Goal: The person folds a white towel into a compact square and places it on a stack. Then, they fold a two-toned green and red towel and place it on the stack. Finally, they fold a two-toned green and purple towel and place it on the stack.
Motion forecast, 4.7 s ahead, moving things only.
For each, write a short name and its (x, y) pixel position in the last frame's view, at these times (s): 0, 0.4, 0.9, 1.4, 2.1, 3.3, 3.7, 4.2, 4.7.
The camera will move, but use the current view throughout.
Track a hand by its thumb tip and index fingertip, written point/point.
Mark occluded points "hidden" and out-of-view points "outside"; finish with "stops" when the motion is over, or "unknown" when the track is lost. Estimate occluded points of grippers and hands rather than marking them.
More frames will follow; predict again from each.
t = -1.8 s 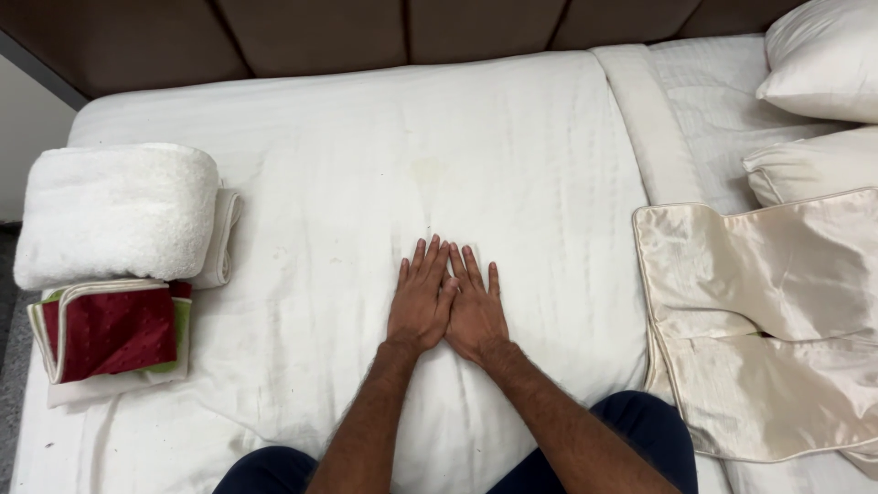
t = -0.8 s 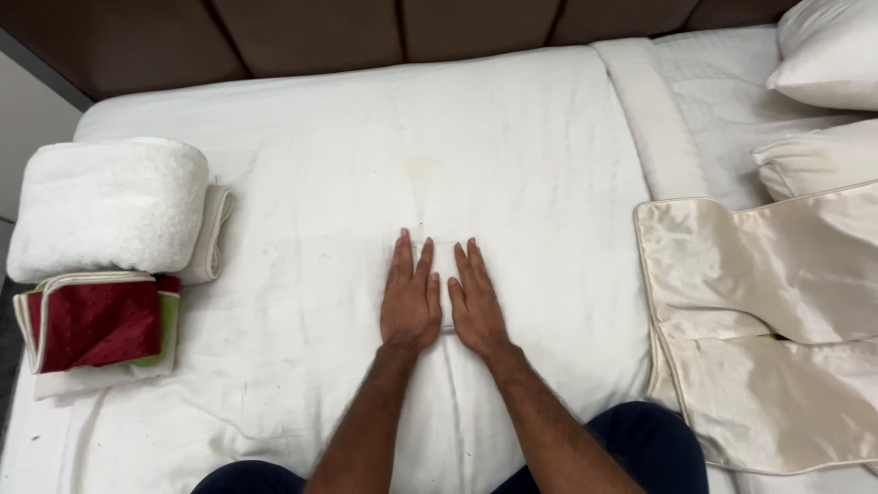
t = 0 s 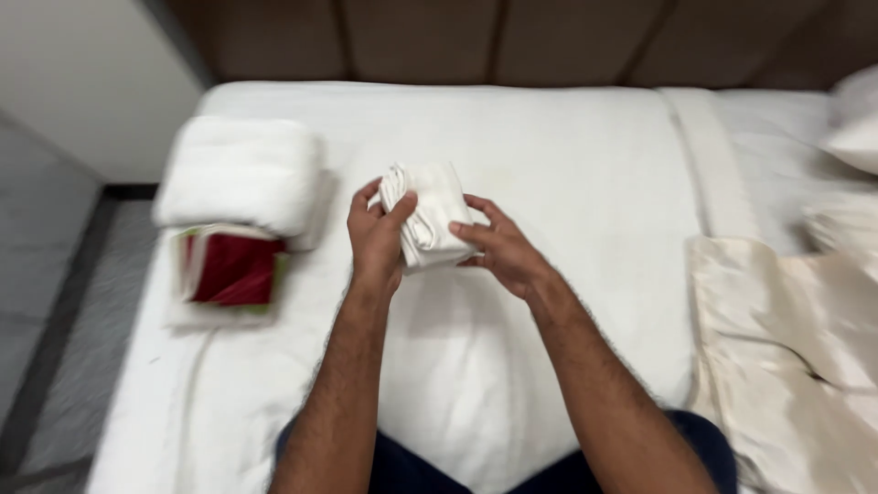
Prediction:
folded white cloth towel: (429, 215) (239, 197) (251, 176) stops
green and red cloth with cream satin back: (789, 364) (789, 364) (789, 364) (789, 364) (789, 364) (797, 314) (567, 288) (555, 280) (564, 282)
left hand: (411, 195)/(384, 181) (228, 198)/(173, 188) (242, 184)/(229, 163) (289, 173)/(271, 158) (678, 258)/(660, 270) (626, 203)/(618, 198) (426, 227)/(411, 225) (452, 233)/(440, 247) (440, 188)/(436, 190)
right hand: (452, 224)/(460, 202) (282, 195)/(294, 177) (277, 167)/(285, 144) (334, 190)/(336, 191) (668, 275)/(669, 278) (679, 299)/(681, 291) (447, 316)/(448, 294) (604, 252)/(605, 249) (628, 200)/(643, 198)

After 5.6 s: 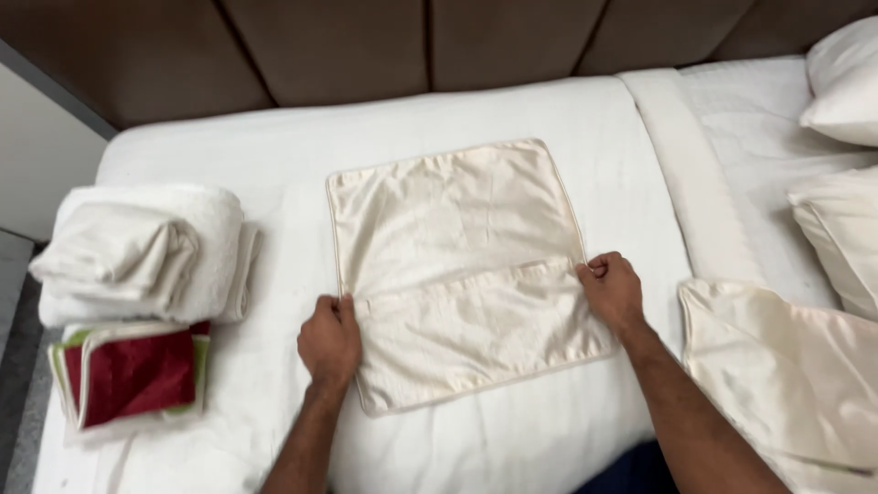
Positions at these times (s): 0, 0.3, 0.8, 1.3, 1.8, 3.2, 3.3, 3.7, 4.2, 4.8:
green and red cloth with cream satin back: (464, 272) (461, 294) (468, 334) (457, 288) (454, 229) (449, 245) (453, 258) (453, 277) (455, 275) (453, 286)
left hand: (349, 298)/(342, 310) (358, 341)/(343, 347) (346, 387)/(333, 375) (323, 306)/(334, 303) (353, 261)/(351, 258) (327, 302)/(319, 301) (329, 312)/(321, 310) (340, 353)/(326, 340) (342, 335)/(327, 330) (334, 341)/(337, 362)
right hand: (581, 267)/(596, 269) (590, 306)/(603, 311) (620, 337)/(610, 322) (613, 267)/(606, 266) (581, 232)/(584, 237) (596, 252)/(599, 263) (605, 262)/(609, 275) (595, 272)/(596, 271) (598, 266)/(598, 274) (596, 274)/(596, 284)

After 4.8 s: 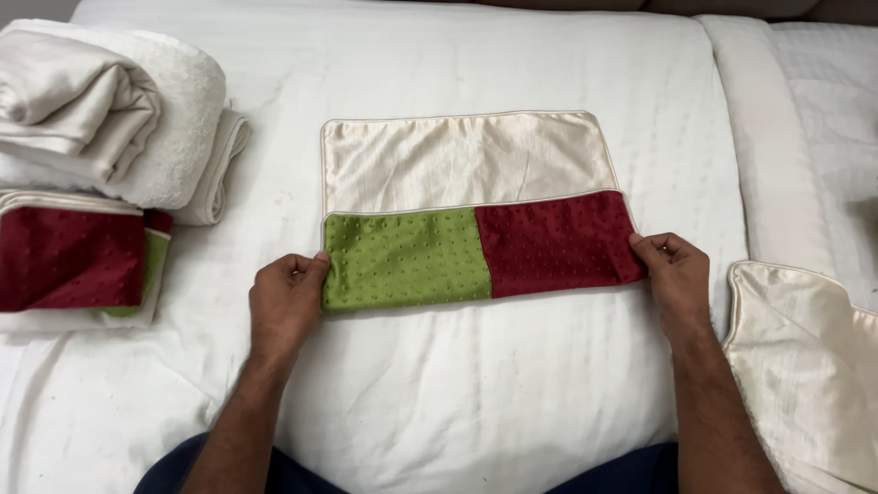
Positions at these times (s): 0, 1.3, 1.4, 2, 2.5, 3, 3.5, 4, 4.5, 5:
green and red cloth with cream satin back: (476, 210) (480, 238) (481, 236) (477, 229) (474, 229) (480, 241) (482, 242) (478, 240) (481, 246) (482, 226)
left hand: (325, 257)/(324, 281) (396, 286)/(384, 241) (399, 286)/(381, 237) (336, 247)/(327, 227) (364, 258)/(347, 215) (410, 311)/(390, 252) (351, 265)/(332, 252) (341, 265)/(326, 272) (332, 284)/(321, 293) (337, 170)/(323, 184)
right hand: (636, 238)/(633, 250) (571, 263)/(587, 225) (568, 258)/(589, 218) (608, 235)/(608, 211) (602, 231)/(599, 209) (567, 283)/(590, 238) (625, 262)/(642, 253) (622, 262)/(635, 268) (635, 276)/(641, 275) (622, 187)/(629, 197)

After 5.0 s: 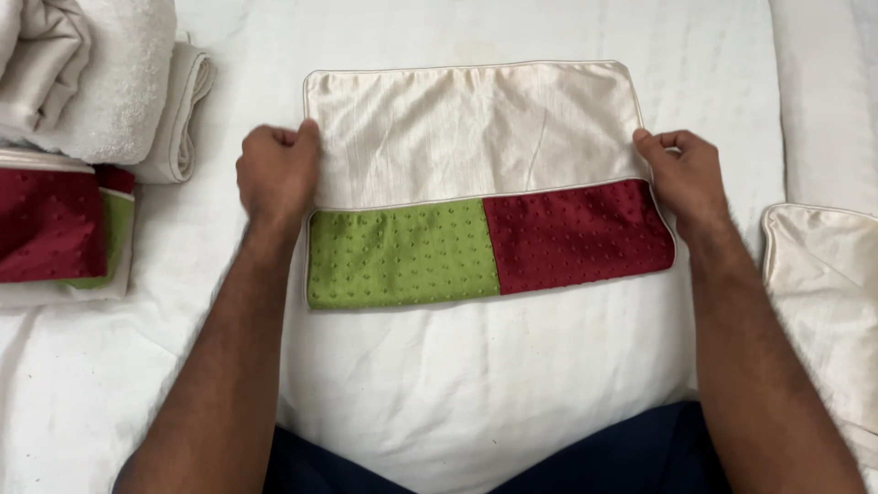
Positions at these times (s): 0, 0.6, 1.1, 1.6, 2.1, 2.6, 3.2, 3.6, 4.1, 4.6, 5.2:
green and red cloth with cream satin back: (480, 187) (483, 171) (482, 172) (481, 177) (481, 177) (480, 178) (490, 156) (488, 155) (493, 162) (494, 164) (500, 142)
left hand: (312, 130)/(298, 147) (319, 84)/(312, 88) (330, 195)/(303, 189) (320, 215)/(297, 206) (321, 212)/(317, 211) (325, 225)/(321, 178) (307, 192)/(320, 187) (324, 178)/(328, 191) (327, 200)/(322, 190) (328, 181)/(329, 214) (318, 126)/(317, 137)
right hand: (637, 135)/(643, 147) (628, 104)/(634, 103) (638, 166)/(635, 181) (648, 197)/(657, 163) (665, 184)/(641, 179) (636, 210)/(629, 167) (666, 181)/(652, 175) (663, 164)/(645, 174) (659, 172)/(651, 157) (661, 163)/(660, 169) (659, 115)/(658, 121)

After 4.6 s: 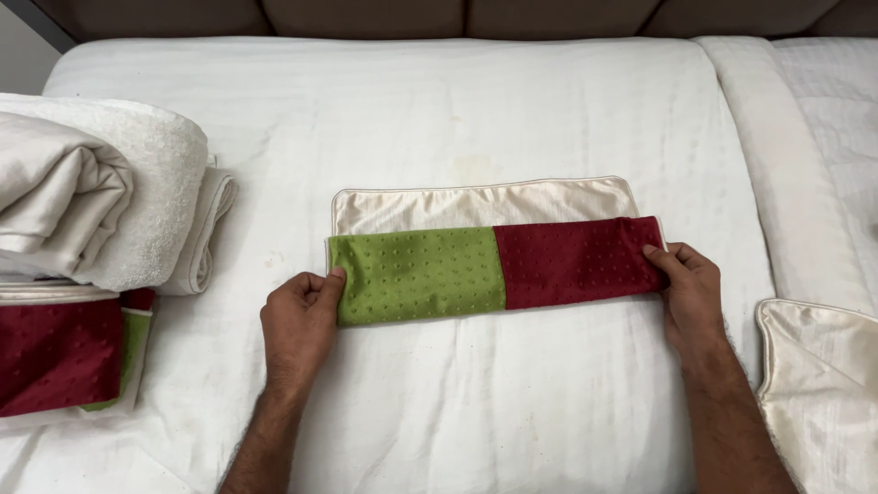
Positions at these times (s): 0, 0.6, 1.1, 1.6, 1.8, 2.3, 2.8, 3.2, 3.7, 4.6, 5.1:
green and red cloth with cream satin back: (494, 254) (499, 234) (499, 225) (493, 229) (489, 230) (490, 229) (465, 272) (459, 271) (461, 273) (454, 270) (465, 273)
left hand: (337, 275)/(336, 305) (329, 226)/(328, 234) (439, 215)/(427, 164) (381, 231)/(355, 185) (374, 233)/(351, 187) (352, 232)/(311, 233) (303, 273)/(300, 279) (301, 268)/(283, 277) (298, 269)/(289, 277) (326, 255)/(332, 250) (345, 271)/(341, 233)
right hand: (650, 248)/(650, 254) (644, 207)/(644, 211) (585, 197)/(593, 161) (569, 212)/(592, 170) (608, 213)/(631, 176) (625, 230)/(642, 232) (617, 273)/(636, 258) (433, 300)/(448, 249) (325, 270)/(330, 230) (373, 244)/(337, 246) (399, 268)/(395, 251)

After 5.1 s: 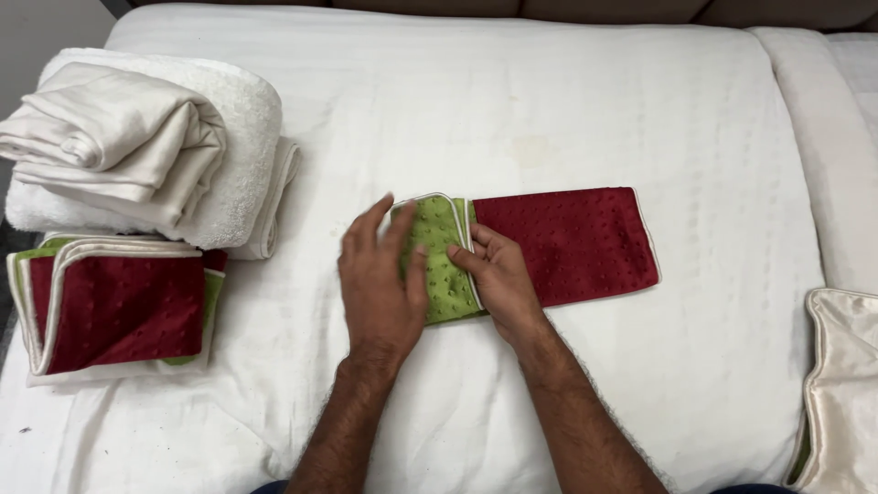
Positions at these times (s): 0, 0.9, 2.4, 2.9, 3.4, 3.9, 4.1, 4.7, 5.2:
green and red cloth with cream satin back: (521, 252) (523, 254) (488, 247) (486, 243) (489, 238) (496, 240) (493, 240) stops
left hand: (407, 244)/(404, 206) (467, 265)/(456, 212) (400, 262)/(366, 244) (410, 265)/(376, 219) (456, 247)/(446, 210) (445, 245)/(436, 207) (475, 258)/(462, 202) (470, 274)/(455, 213) (455, 247)/(424, 227)
right hand: (452, 246)/(445, 229) (483, 241)/(480, 190) (425, 244)/(431, 199) (429, 247)/(431, 214) (469, 235)/(464, 224) (486, 231)/(486, 226) (484, 234)/(504, 213) (444, 238)/(474, 191) (465, 228)/(480, 187)

